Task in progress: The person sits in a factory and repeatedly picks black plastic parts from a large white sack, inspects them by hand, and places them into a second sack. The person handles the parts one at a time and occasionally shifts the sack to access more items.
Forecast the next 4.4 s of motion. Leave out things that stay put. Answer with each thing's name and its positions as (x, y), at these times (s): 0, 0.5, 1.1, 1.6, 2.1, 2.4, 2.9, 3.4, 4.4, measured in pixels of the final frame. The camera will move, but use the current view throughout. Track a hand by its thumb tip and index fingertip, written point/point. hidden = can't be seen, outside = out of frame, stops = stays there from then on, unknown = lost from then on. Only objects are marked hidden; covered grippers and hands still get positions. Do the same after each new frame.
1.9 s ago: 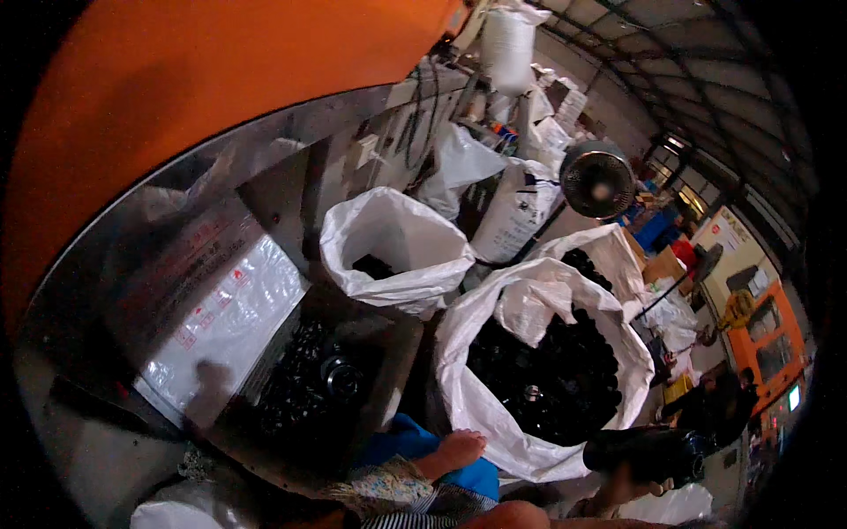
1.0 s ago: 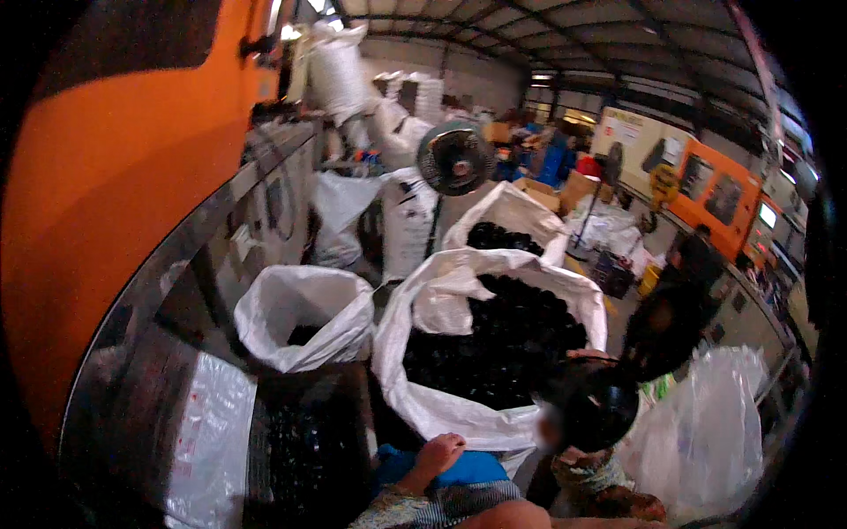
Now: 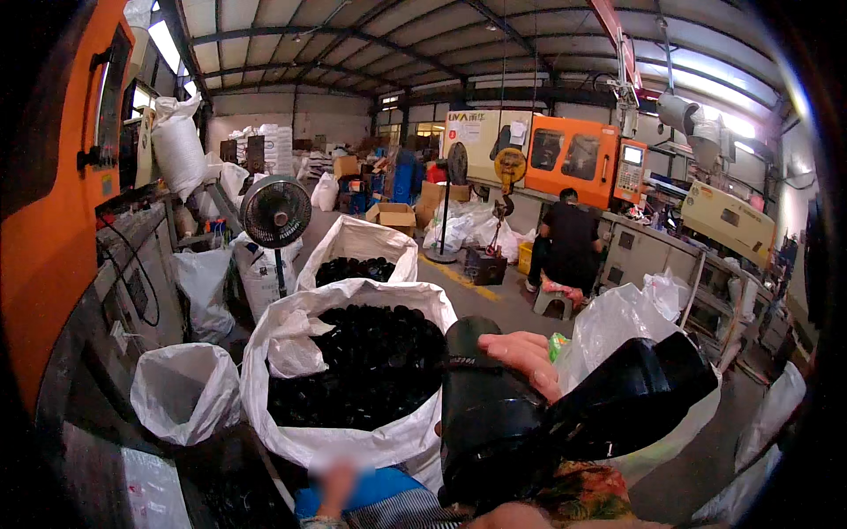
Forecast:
dark flip-lid water bottle: (487, 410) (483, 404) (461, 411) (451, 417) (441, 424) (439, 424) (432, 432) stops
right hand: (516, 387)/(482, 356) (523, 393)/(505, 360) (500, 400)/(503, 370) (487, 410)/(492, 378) (485, 421)/(491, 394) (484, 416)/(483, 388) (464, 433)/(484, 406) (460, 439)/(491, 414) (467, 447)/(486, 418)

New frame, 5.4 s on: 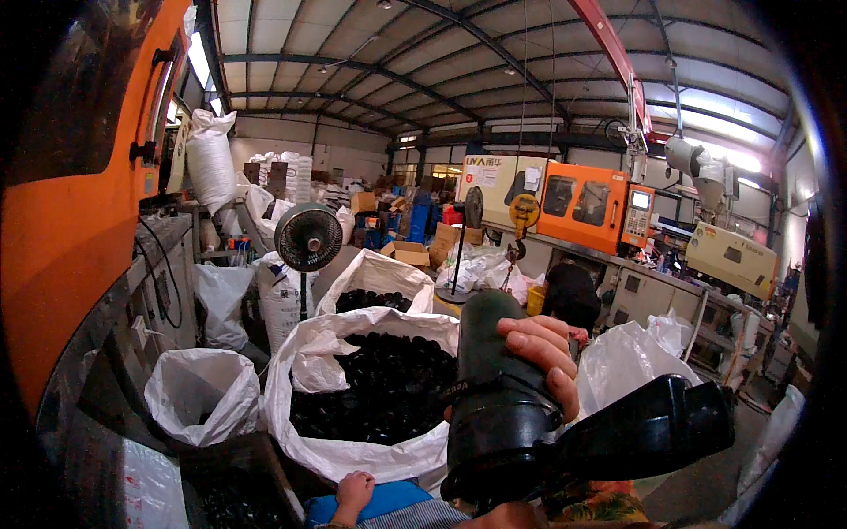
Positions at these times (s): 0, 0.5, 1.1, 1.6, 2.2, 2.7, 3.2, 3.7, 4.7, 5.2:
dark flip-lid water bottle: (499, 395) (497, 401) (504, 405) (511, 410) (511, 407) (508, 403) (503, 438) (425, 481) (435, 473) (443, 475)
left hand: (373, 481)/(371, 478) (370, 479)/(369, 471) (372, 481)/(369, 477) (367, 478)/(366, 471) (374, 480)/(370, 479) (369, 483)/(367, 477) (369, 487)/(366, 480) (355, 437)/(378, 432) (453, 485)/(421, 448) (457, 492)/(441, 457)
right hand: (511, 401)/(542, 366) (504, 409)/(540, 376) (520, 414)/(553, 379) (529, 413)/(555, 383) (526, 412)/(555, 381) (522, 392)/(535, 364) (492, 440)/(482, 388) (426, 500)/(417, 463) (435, 500)/(440, 466) (441, 494)/(449, 459)

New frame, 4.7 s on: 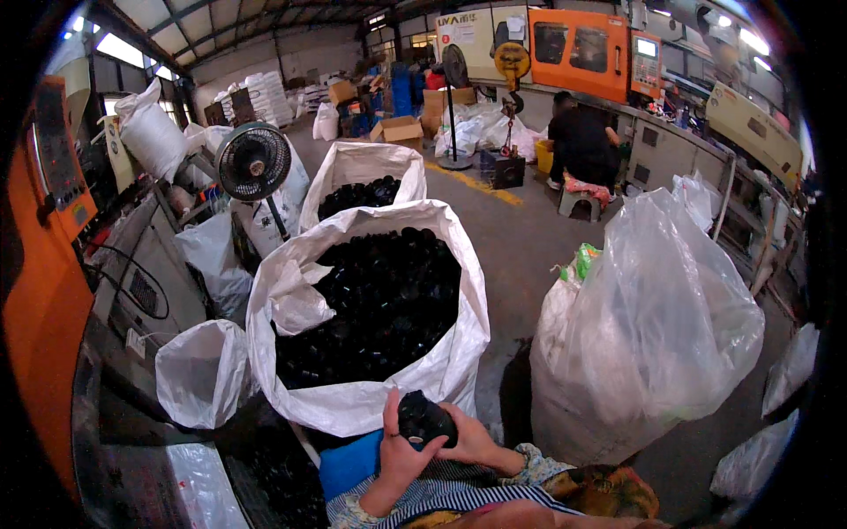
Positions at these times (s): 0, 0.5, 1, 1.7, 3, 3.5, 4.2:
dark flip-lid water bottle: (427, 423) (436, 425) (465, 410) (495, 434) (497, 447) (420, 435) hidden
left hand: (447, 440)/(402, 401) (455, 444)/(426, 410) (427, 441)/(416, 404) (349, 446)/(340, 433) (346, 443)/(333, 428) (428, 456)/(398, 404) (360, 477)/(335, 442)
right hand: (434, 452)/(437, 407) (439, 447)/(445, 402) (458, 425)/(476, 387) (484, 442)/(505, 426) (484, 450)/(500, 431) (434, 454)/(433, 407) (336, 485)/(327, 472)

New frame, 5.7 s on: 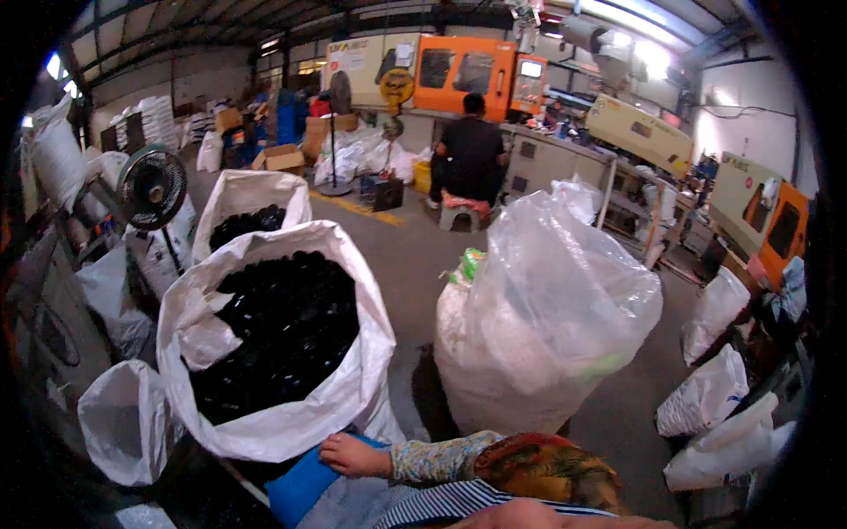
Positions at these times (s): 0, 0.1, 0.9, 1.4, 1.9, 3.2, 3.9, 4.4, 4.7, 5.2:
small round black plastic cap: hidden hidden hidden hidden hidden hidden (306, 378) (319, 401) (326, 399) (313, 400)
glossy black plastic ring: hidden hidden hidden hidden hidden hidden hidden hidden (268, 521) outside
left hand: (334, 460)/(316, 441) (333, 458)/(316, 439) (323, 446)/(311, 435) (320, 445)/(325, 437) (189, 391)/(189, 388) (275, 426)/(269, 420) (209, 500)/(208, 494) (258, 521)/(245, 525) (252, 512)/(233, 518) (243, 524)/(235, 525)
right hand: (331, 466)/(323, 460) (330, 465)/(322, 459) (305, 504)/(282, 496) outside outside/(316, 516) (308, 389)/(303, 385) (317, 387)/(308, 385) (331, 410)/(327, 400) (336, 404)/(329, 396) (327, 407)/(322, 400)

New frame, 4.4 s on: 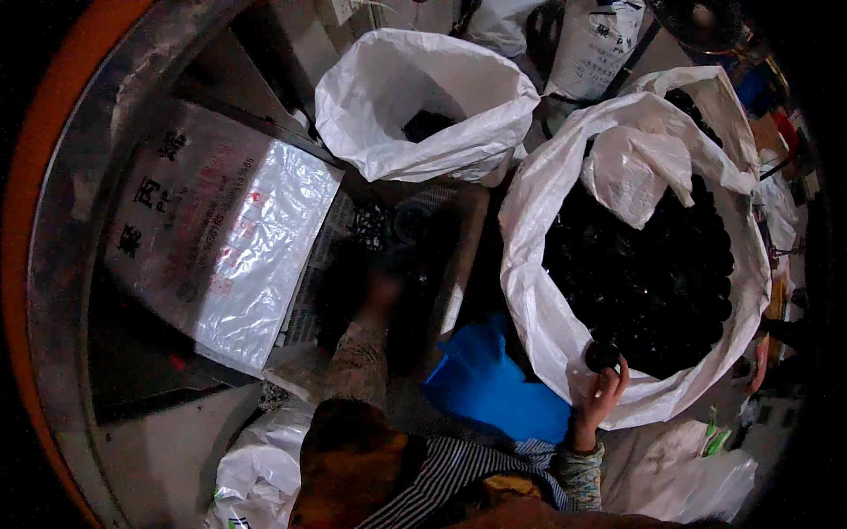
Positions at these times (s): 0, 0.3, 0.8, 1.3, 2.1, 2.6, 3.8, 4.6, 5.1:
small round black plastic cap: (602, 356) (604, 359) (602, 347) (605, 348) (607, 363) (603, 353) (601, 395) (600, 400) (647, 379)
glossy black plastic ring: hidden hidden (402, 227) (402, 227) (404, 248) (406, 261) hidden hidden hidden
wide black plastic ring: hidden hidden hidden (408, 231) (410, 244) (412, 249) (636, 280) stops
glossy black plastic ring: hidden (400, 268) (380, 261) (628, 287) (648, 287) stops
left hand: (401, 278)/(386, 263) (407, 265)/(385, 243) (391, 278)/(382, 265) (596, 270)/(583, 212) (413, 217)/(402, 204) (421, 277)/(412, 256) (579, 292)/(585, 282) (569, 277)/(579, 268) (568, 264)/(570, 260)
right hand: (596, 375)/(606, 366) (602, 375)/(610, 363) (597, 368)/(605, 360) (601, 363)/(606, 358) (605, 377)/(612, 368) (603, 368)/(609, 358) (588, 410)/(598, 408) (588, 418)/(598, 417) (645, 390)/(651, 386)

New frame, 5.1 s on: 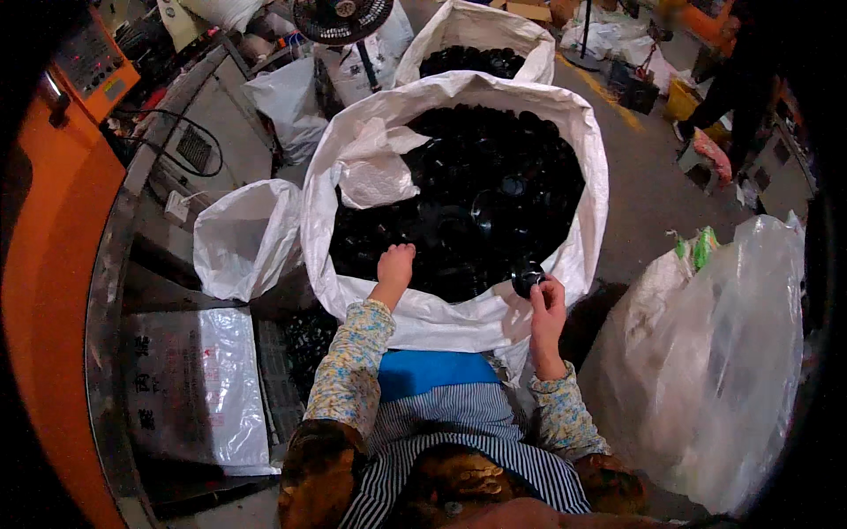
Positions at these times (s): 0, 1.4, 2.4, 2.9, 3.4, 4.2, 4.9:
small round black plastic cap: (528, 280) (513, 298) (505, 304) (522, 294) (486, 237) (430, 250) (450, 281)
glossy black plastic ring: hidden hidden hidden (430, 248) (449, 246) (413, 263) (442, 285)
left hand: (408, 259)/(410, 255) (411, 266)/(415, 252) (375, 295)/(374, 294) (428, 259)/(420, 257) (456, 250)/(445, 243) (388, 247)/(408, 242) (415, 258)/(440, 257)
right hand: (534, 289)/(541, 282) (510, 318)/(523, 308) (497, 319)/(514, 295) (506, 301)/(527, 281) (480, 251)/(491, 223) (427, 261)/(439, 252) (450, 299)/(455, 254)

